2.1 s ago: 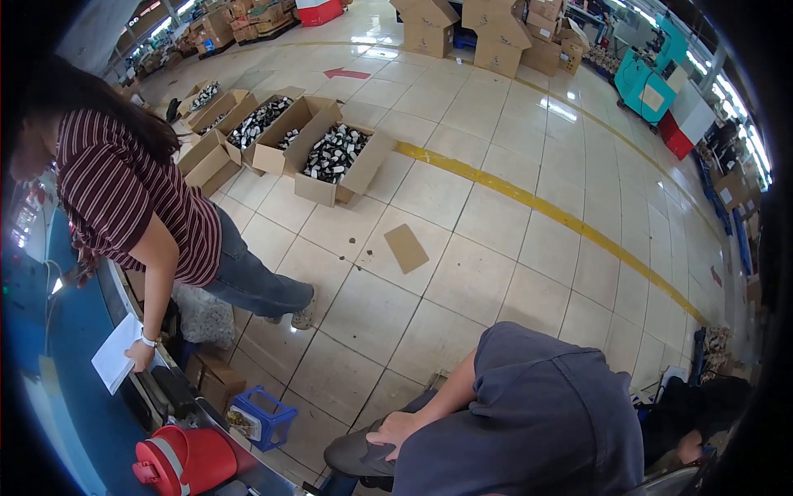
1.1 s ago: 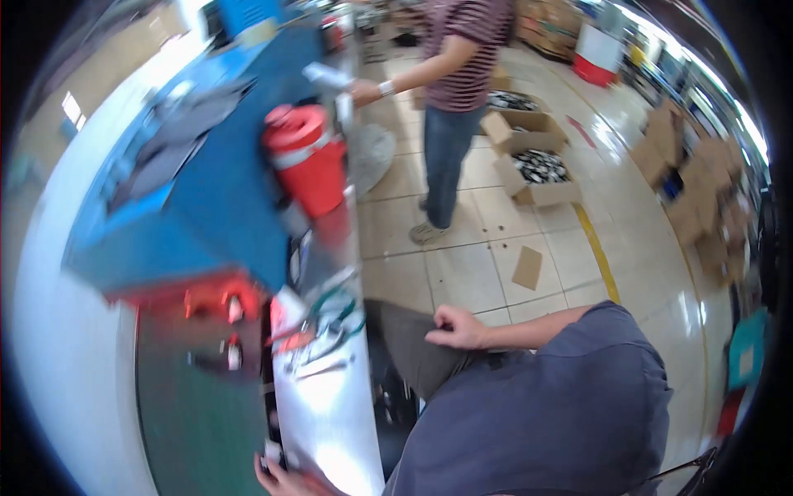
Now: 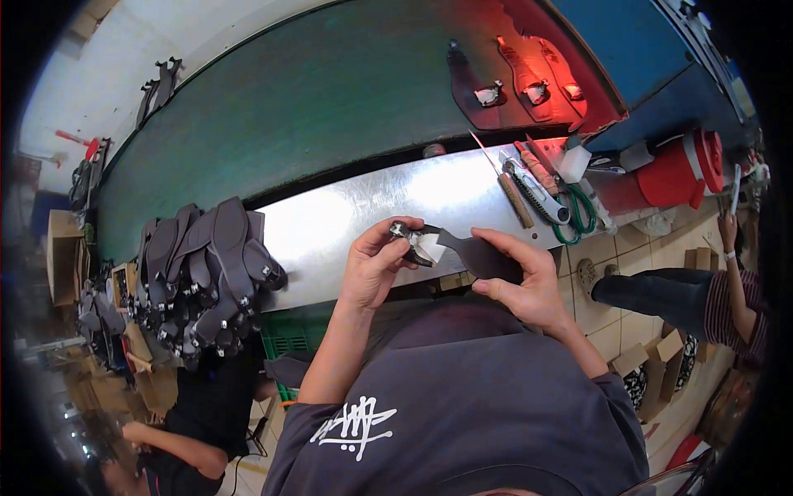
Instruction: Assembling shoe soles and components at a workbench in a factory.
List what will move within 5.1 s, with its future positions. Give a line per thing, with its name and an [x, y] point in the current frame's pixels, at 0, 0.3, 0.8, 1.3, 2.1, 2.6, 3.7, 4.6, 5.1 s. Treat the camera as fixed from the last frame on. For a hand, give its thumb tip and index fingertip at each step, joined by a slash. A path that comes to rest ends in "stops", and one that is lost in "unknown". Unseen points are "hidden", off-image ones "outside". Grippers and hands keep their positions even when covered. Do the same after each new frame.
dark gray shoe sole: [483, 258] [479, 255] [470, 259] [470, 259] [459, 269] [461, 275] [457, 263] [460, 278] [464, 276]
black shoe heel with white inside: [419, 243] [433, 253] [426, 252] [426, 252] [418, 259] [431, 268] [439, 257] [432, 258] [428, 260]
left hand: [401, 244]/[406, 219] [425, 255]/[428, 228] [421, 260]/[421, 231] [423, 261]/[424, 235] [410, 272]/[416, 245] [410, 281]/[428, 255] [424, 264]/[438, 236] [424, 267]/[436, 238] [416, 241]/[423, 217]
right hand: [479, 283]/[481, 230] [484, 276]/[477, 240] [474, 275]/[466, 238] [473, 275]/[467, 240] [465, 287]/[457, 237] [462, 285]/[453, 249] [460, 276]/[456, 268] [448, 290]/[450, 273] [453, 289]/[452, 274]

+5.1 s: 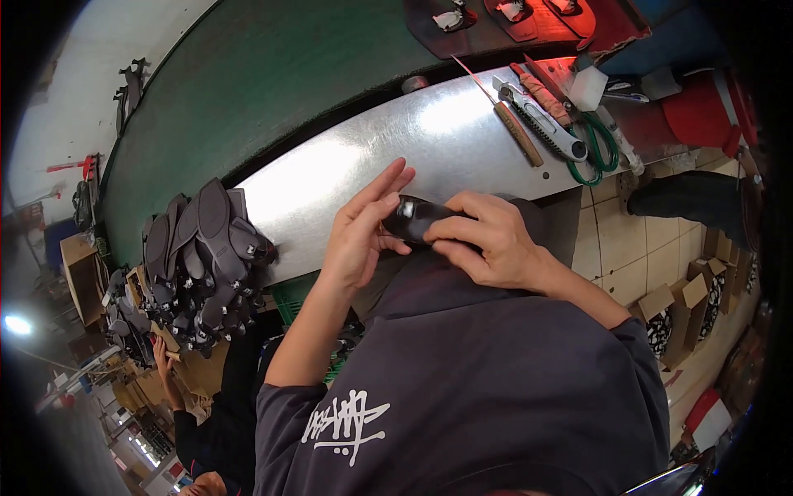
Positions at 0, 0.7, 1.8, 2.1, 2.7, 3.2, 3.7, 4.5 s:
dark gray shoe sole: [456, 233] [453, 238] [446, 260] [484, 230] [494, 207] [448, 137] [350, 136] [361, 115]
black shoe heel with white inside: [411, 218] [414, 239] [424, 245] [381, 257] [386, 242] [358, 235] [321, 208] [327, 196]
wooden-handled metal awl: [509, 123] [509, 123] [509, 123] [509, 123] [509, 123] [509, 123] [509, 123] [467, 133]
left hand: [394, 197]/[403, 166] [404, 206]/[422, 218] [433, 239]/[437, 236] [395, 245]/[395, 232] [393, 220]/[397, 219] [348, 204]/[364, 206] [309, 182]/[327, 169] [309, 173]/[329, 161]
right hand: [445, 249]/[441, 233] [438, 237]/[450, 229] [445, 255]/[442, 249] [404, 256]/[408, 243] [407, 236]/[415, 227] [362, 232]/[381, 212] [488, 140]/[488, 136] [474, 147]/[473, 127]

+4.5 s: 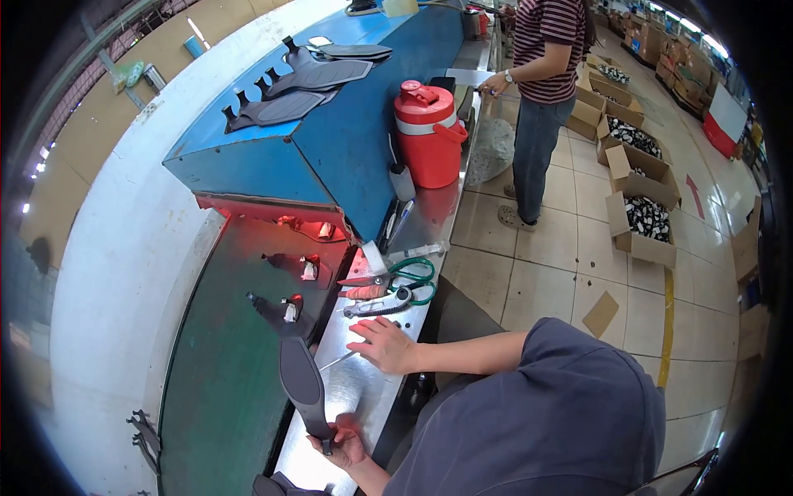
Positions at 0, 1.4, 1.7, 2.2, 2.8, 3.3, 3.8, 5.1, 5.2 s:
dark gray shoe sole: [305, 389] [299, 390] [296, 393] [274, 400] [291, 391] [309, 409] [314, 356] [321, 358] [326, 360]
black shoe heel with white inside: [327, 443] [327, 443] hidden hidden hidden [335, 445] [336, 410] [349, 413] [351, 414]
wooden-handled metal awl: [351, 353] [343, 375] [354, 358] [360, 354] [358, 353] hidden hidden [366, 408] [364, 404]
left hand: [306, 438]/[311, 424] [316, 440]/[318, 429] [317, 438]/[318, 425] [309, 447]/[315, 436] [308, 439]/[315, 424] [321, 441]/[330, 431] [315, 412]/[321, 405] [323, 404]/[335, 398] [324, 403]/[338, 396]
right hand: [363, 354]/[353, 346] [346, 377]/[344, 384] [344, 358]/[339, 369] [344, 354]/[337, 362] [343, 351]/[332, 360] [351, 347]/[343, 357] [361, 310]/[362, 325] [375, 406]/[343, 382] [374, 405]/[344, 384]

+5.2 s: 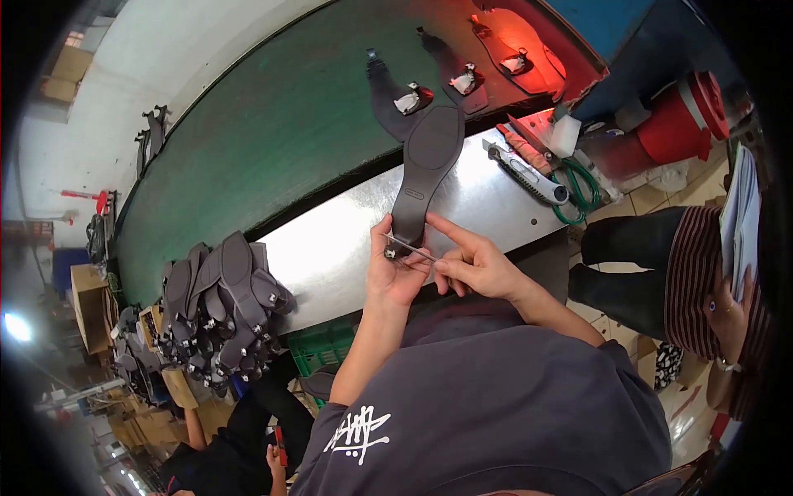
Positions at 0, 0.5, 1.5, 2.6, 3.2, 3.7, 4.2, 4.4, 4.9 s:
dark gray shoe sole: [425, 171] [442, 177] [453, 187] [352, 180] [149, 297] [213, 289] stops
black shoe heel with white inside: [398, 246] [408, 247] [391, 252] [382, 248] [183, 354] [208, 341] hidden hidden hidden
wooden-handled metal awl: [434, 259] [444, 238] [430, 253] [399, 301] [453, 185] [457, 185] [463, 181] [475, 180] [475, 172]
left hand: [384, 214]/[404, 218] [400, 217]/[410, 221] [333, 223]/[390, 232] [343, 210]/[379, 221] [166, 332]/[165, 330] [191, 330]/[181, 327] [364, 254]/[358, 258] [399, 253]/[392, 262] [369, 251]/[365, 263]
right hand: [440, 267]/[428, 215] [449, 248]/[435, 226] [441, 259]/[436, 256] [417, 302]/[421, 299] [454, 188]/[459, 206] [457, 189]/[460, 205] [463, 178]/[458, 188] [472, 188]/[463, 190] [401, 194]/[386, 208]

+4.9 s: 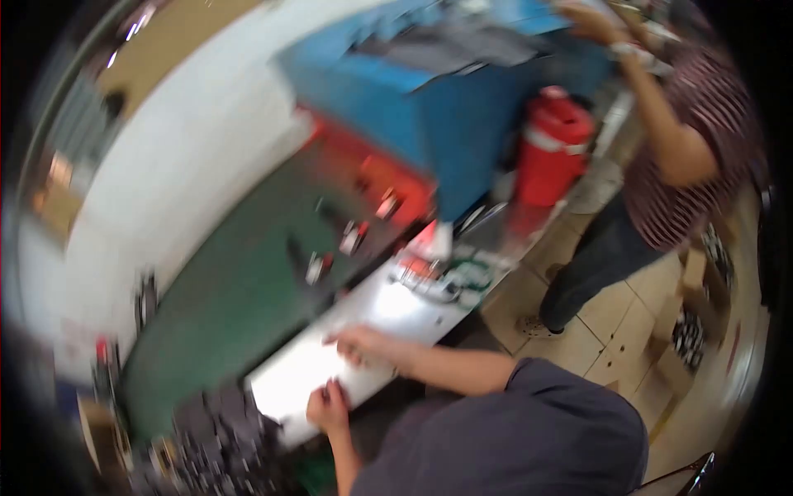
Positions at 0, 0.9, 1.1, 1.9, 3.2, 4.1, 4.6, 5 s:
wooden-handled metal awl: [384, 301] [376, 291] [387, 282] [406, 300] stops
dark gray shoe sole: [301, 263] [301, 263] [301, 263] [301, 263] [340, 372] [367, 375] [352, 381] [369, 381]
black shoe heel with white inside: [318, 267] [318, 267] [318, 267] [309, 269] [314, 375] [317, 396] stops
left hand: [330, 381]/[330, 391] [320, 374]/[322, 379] [313, 329]/[308, 322] [310, 265]/[299, 262] [319, 385]/[312, 381] [319, 404]/[303, 387] stops
right hand: [330, 335]/[325, 347] [382, 300]/[370, 287] [392, 300]/[390, 296] [365, 332]/[356, 328] [319, 349]/[315, 346] [342, 388]/[329, 362] [336, 407]/[321, 373] [338, 381]/[327, 359]

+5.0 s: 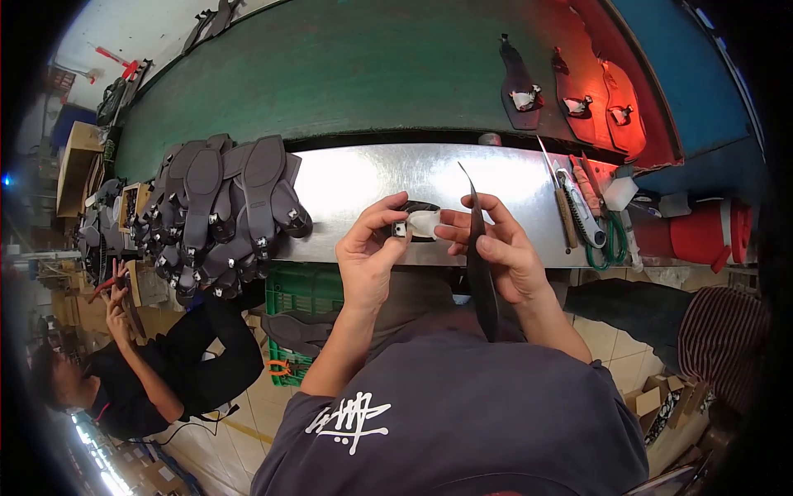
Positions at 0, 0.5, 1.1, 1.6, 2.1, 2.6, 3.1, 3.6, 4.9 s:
dark gray shoe sole: [478, 254] [482, 251] [455, 244] [453, 242] [528, 237] [595, 208] [481, 230] [445, 255] [451, 268]
black shoe heel with white inside: [418, 223] [412, 223] [405, 243] [415, 231] [409, 231] [406, 231] [418, 236] hidden [430, 253]
left hand: [407, 240]/[404, 215] [404, 232]/[400, 203] [394, 236]/[402, 219] [399, 239]/[409, 209] [382, 236]/[385, 210] [381, 233]/[384, 210] [399, 245]/[402, 214] unknown
right hand: [481, 241]/[467, 199] [486, 225]/[466, 195] [467, 259]/[463, 231] [463, 259]/[460, 231] [555, 185]/[535, 174] [637, 169]/[618, 156] [494, 248]/[487, 213] [456, 271]/[450, 239] [461, 275]/[454, 243]

